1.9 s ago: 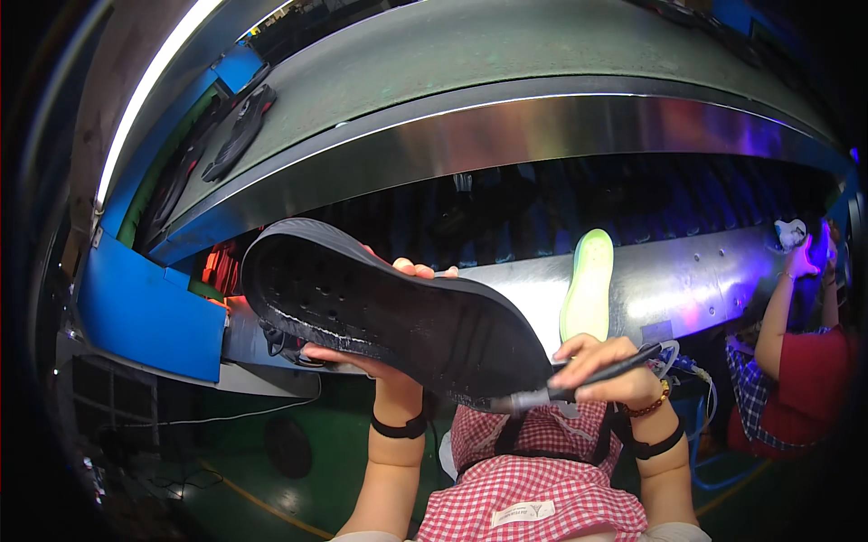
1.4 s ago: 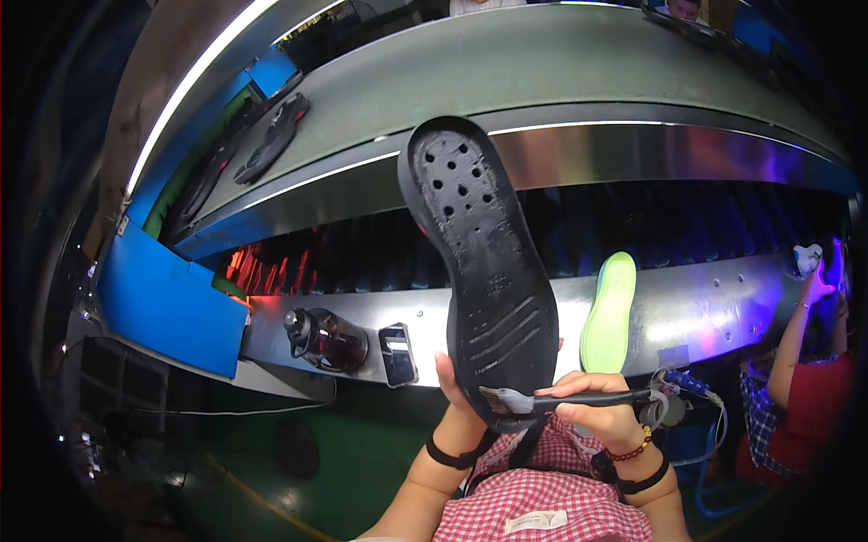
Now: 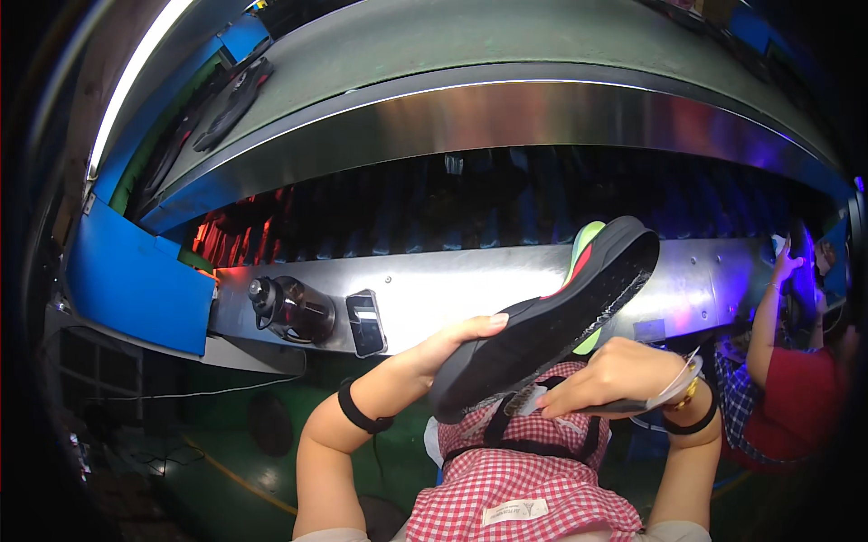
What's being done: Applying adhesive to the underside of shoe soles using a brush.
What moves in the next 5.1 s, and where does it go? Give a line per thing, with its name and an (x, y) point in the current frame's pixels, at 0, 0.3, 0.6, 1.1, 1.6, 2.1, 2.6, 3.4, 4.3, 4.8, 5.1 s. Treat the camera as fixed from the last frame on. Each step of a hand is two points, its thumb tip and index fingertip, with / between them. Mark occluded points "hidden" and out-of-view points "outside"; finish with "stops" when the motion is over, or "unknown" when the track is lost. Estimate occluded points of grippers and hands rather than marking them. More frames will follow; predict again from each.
black shoe sole with red accent: (549, 322) (539, 332) (534, 335) (522, 331) (522, 305) (525, 302) (520, 310) (510, 290) (502, 294) stops
black adhesive brush with feed tube: (590, 404) (601, 393) (616, 378) (632, 365) (581, 372) (586, 323) (603, 260) hidden (572, 345) (542, 326) (543, 377)
left hand: (502, 315)/(533, 323) (499, 327)/(525, 334) (493, 331)/(515, 338) (469, 346)/(490, 343) (463, 316)/(502, 316) (463, 316)/(507, 315) (465, 316)/(505, 312) (461, 300)/(498, 296) (448, 306)/(488, 302) stops
right hand: (578, 410)/(549, 411) (590, 391)/(560, 393) (597, 382)/(569, 383) (613, 368)/(588, 362) (567, 385)/(548, 360) (566, 331)/(560, 317) (586, 266)/(588, 251) unknown

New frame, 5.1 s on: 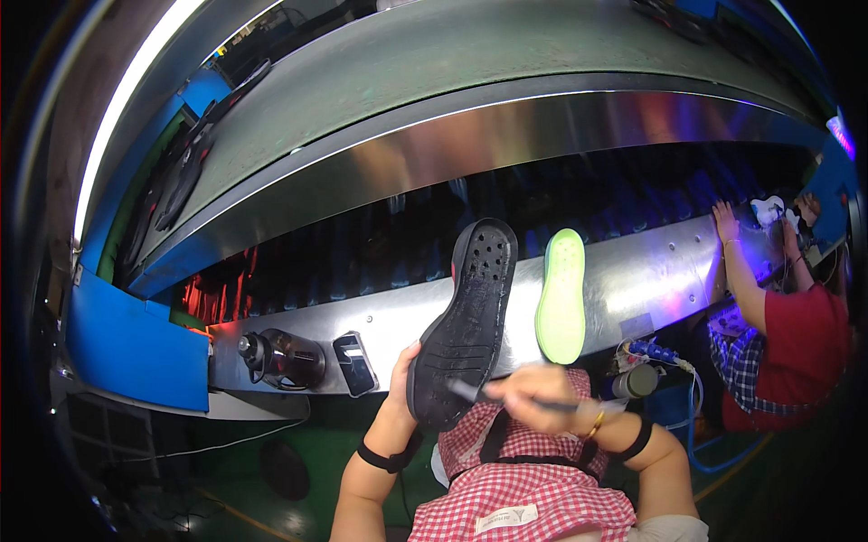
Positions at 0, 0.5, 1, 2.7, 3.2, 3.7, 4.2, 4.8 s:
black shoe sole with red accent: (467, 325) (477, 326) (480, 321) (224, 134) stops
black adhesive brush with feed tube: (515, 398) (492, 389) (541, 358) (610, 322) (584, 311) (579, 311) stops
left hand: (418, 342)/(460, 332) (421, 344)/(468, 336) (427, 341)/(472, 329) (210, 185)/(262, 148) (364, 138)/(351, 122) (352, 147)/(346, 131) (345, 149)/(338, 134) (343, 151)/(339, 136)
right hand: (509, 400)/(496, 388) (494, 399)/(485, 382) (540, 359)/(532, 348) (646, 308)/(628, 319) (621, 307)/(599, 310) (608, 315)/(590, 311) (599, 314)/(583, 308) (594, 310)/(580, 308)

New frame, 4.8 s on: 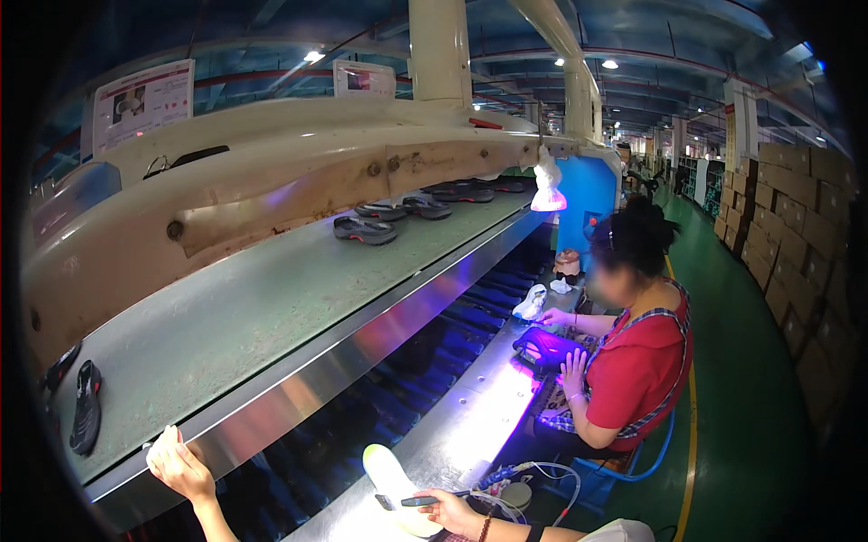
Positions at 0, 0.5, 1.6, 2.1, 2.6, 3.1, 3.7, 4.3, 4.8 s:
black adhesive brush with feed tube: (410, 501) (410, 501) (417, 502) (430, 494) (432, 490) (430, 491) stops
right hand: (424, 489)/(412, 495) (422, 488)/(412, 496) (434, 493)/(423, 496) (448, 483)/(437, 489) (447, 483)/(440, 485) stops

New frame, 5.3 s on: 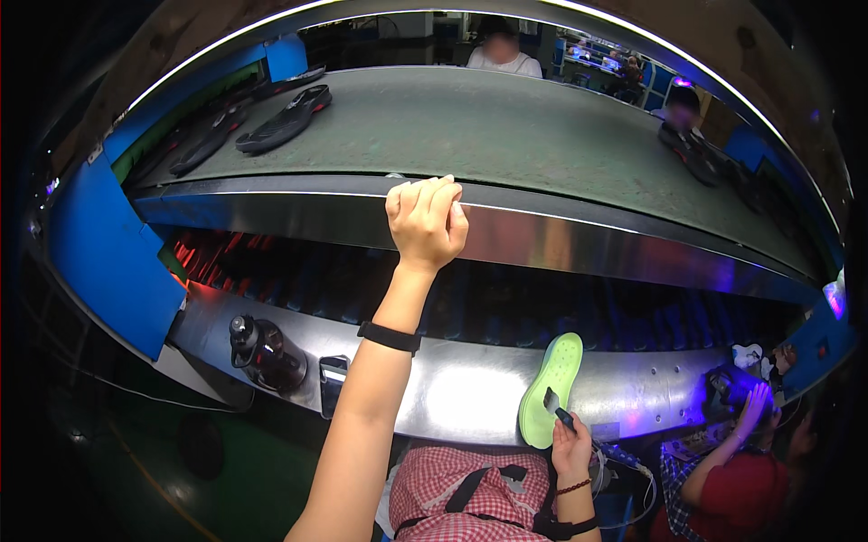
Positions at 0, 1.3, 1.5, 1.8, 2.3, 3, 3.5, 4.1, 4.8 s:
black adhesive brush with feed tube: (562, 413) (564, 410) hidden hidden hidden (579, 418) (583, 417) (562, 409) (547, 366)
black shoe sole with red accent: (689, 154) (689, 154) (689, 154) (683, 157) (670, 161) (647, 168) (515, 218) (502, 402) (504, 403)
right hand: (577, 420)/(571, 413) (560, 407)/(556, 400) (579, 395)/(574, 388) (599, 391)/(593, 385) (603, 389)/(595, 384) (579, 410)/(570, 404) (577, 420)/(581, 410) (558, 412)/(556, 400) (533, 368)/(530, 354)

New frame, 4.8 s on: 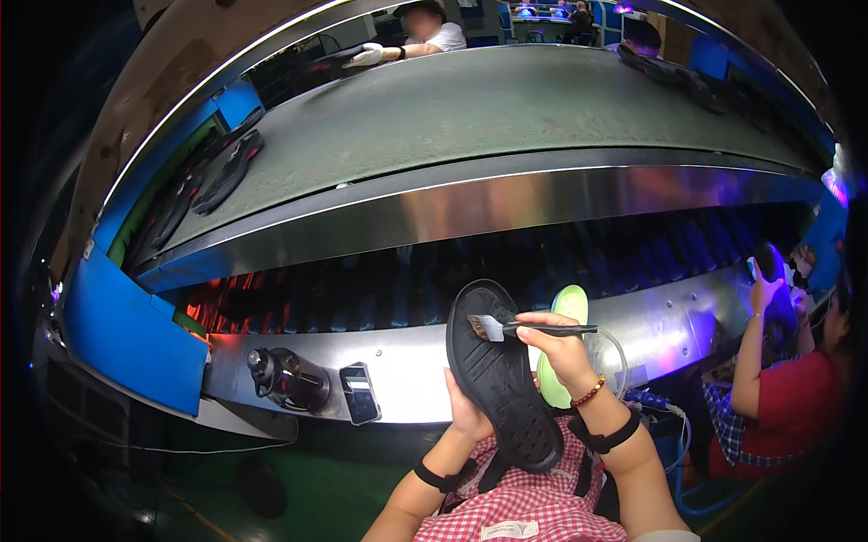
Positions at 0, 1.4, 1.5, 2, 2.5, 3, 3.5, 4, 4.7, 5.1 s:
black adhesive brush with feed tube: (534, 329) (535, 412) (535, 379) (538, 417) (545, 427) (552, 408) (572, 420) (552, 426) (573, 435) (582, 425)
black shoe sole with red accent: (502, 375) (485, 357) (479, 354) (424, 342) (406, 341) (399, 332) (393, 331) (449, 288) (542, 352) (527, 374)
left hand: (443, 365)/(505, 347) (410, 361)/(481, 334) (401, 361)/(466, 328) (351, 372)/(434, 318) (330, 371)/(417, 320) (333, 366)/(417, 306) (335, 360)/(431, 299) (440, 391)/(493, 348) (488, 395)/(517, 376) (478, 392)/(511, 391)
right hand: (520, 334)/(515, 321) (513, 418)/(501, 403) (519, 400)/(512, 383) (519, 435)/(509, 419) (531, 440)/(521, 426) (542, 431)/(535, 417) (557, 430)/(552, 417) (539, 438)/(532, 422) (561, 449)/(540, 443) (572, 439)/(551, 437)

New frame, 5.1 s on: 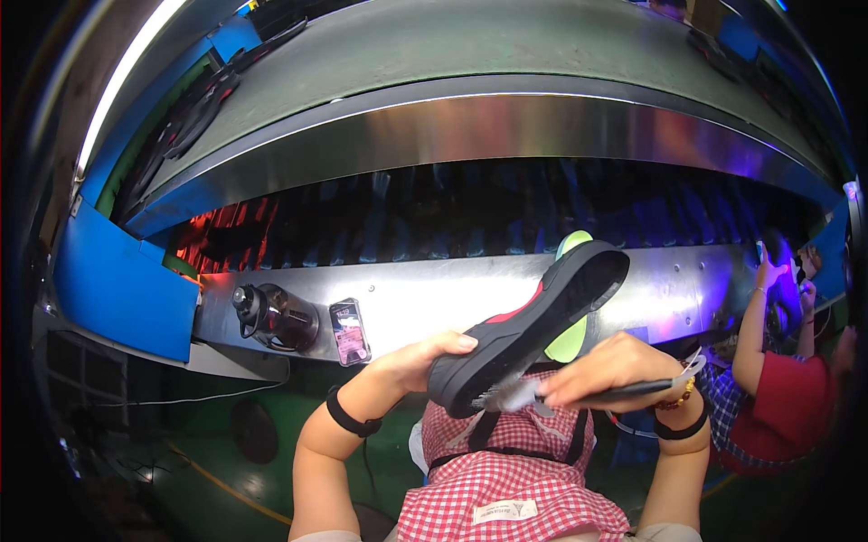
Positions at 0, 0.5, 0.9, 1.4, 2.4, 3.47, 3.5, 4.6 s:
black adhesive brush with feed tube: (586, 393) (583, 388) (596, 356) (547, 347) (526, 388) (565, 371) (561, 380) (549, 382)
black shoe sole with red accent: (532, 328) (517, 327) (502, 317) (470, 337) (448, 321) (395, 309) (396, 308) (508, 231)
left hand: (473, 342)/(509, 342) (445, 342)/(483, 325) (396, 326)/(426, 328) (426, 294)/(489, 285) (356, 304)/(437, 251) (287, 343)/(362, 230) (287, 344)/(361, 229) (419, 300)/(497, 273)
right hand: (573, 406)/(551, 402) (578, 399)/(562, 395) (585, 374)/(575, 361) (537, 360)/(531, 344) (500, 401)/(489, 385) (553, 404)/(544, 388) (549, 403)/(540, 386) (536, 402)/(520, 389)

